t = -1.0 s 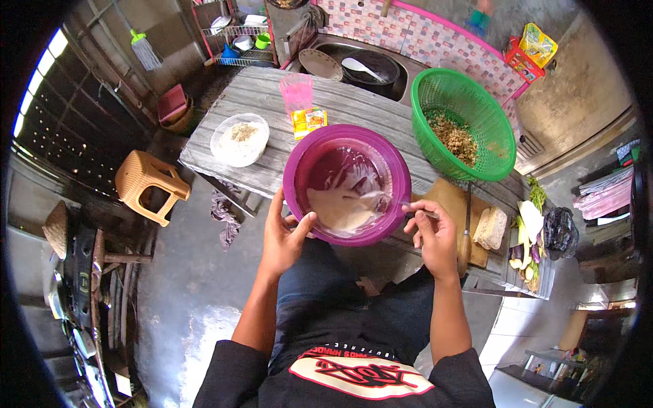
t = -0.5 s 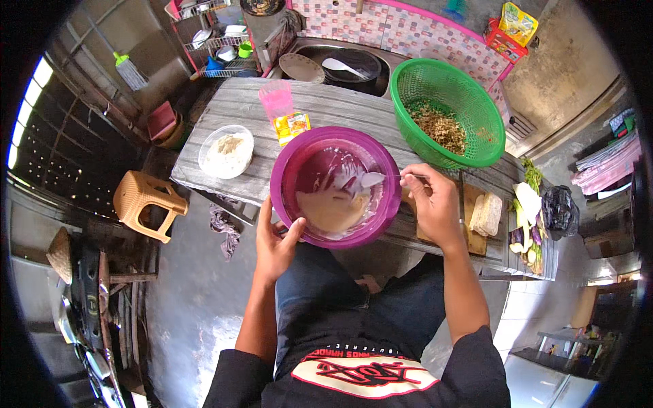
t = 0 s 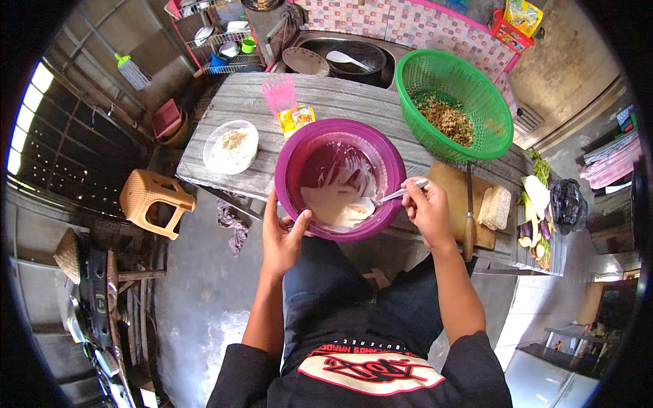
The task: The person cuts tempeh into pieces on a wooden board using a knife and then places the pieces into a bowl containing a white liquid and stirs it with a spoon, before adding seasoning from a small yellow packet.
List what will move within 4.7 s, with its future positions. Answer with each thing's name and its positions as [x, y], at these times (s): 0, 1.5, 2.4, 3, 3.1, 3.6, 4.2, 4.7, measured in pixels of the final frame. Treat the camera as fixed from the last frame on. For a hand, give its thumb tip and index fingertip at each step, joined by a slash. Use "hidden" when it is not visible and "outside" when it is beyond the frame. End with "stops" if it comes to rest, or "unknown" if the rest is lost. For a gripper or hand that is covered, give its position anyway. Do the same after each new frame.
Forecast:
metal spoon: [388, 198] [400, 188] [386, 212] [373, 207] [379, 194] [395, 199] [373, 207] [372, 202]
right hand: [409, 181]/[401, 187] [418, 192]/[414, 188] [399, 201]/[399, 200] [390, 208]/[382, 204] [402, 199]/[394, 194] [409, 201]/[406, 197] [394, 209]/[386, 206] [390, 212]/[386, 206]

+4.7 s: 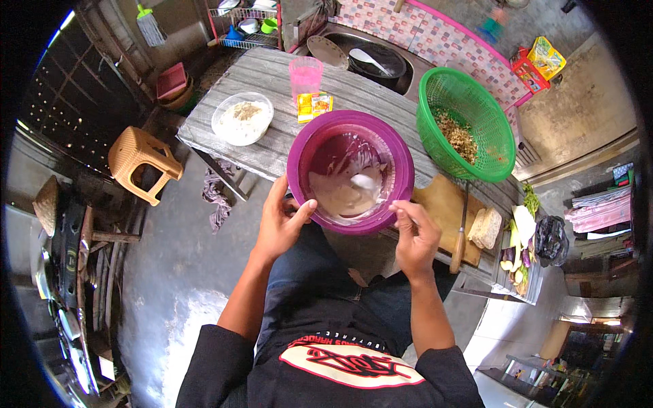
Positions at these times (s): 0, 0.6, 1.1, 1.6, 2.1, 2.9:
purple plastic mixing bowl: [350, 172] [347, 172] [346, 172] [345, 170] [339, 173] [366, 182]
metal spoon: [380, 198] [388, 199] [381, 206] [394, 195] [378, 192] [389, 191]
left hand: [313, 201]/[295, 166] [303, 197]/[290, 165] [302, 195]/[290, 164] [300, 188]/[290, 161] [284, 186]/[266, 165] [423, 238]/[432, 226]
right hand: [394, 211]/[390, 205] [395, 210]/[394, 203] [390, 214]/[390, 207] [404, 200]/[400, 195] [383, 197]/[389, 184] [440, 237]/[456, 225]

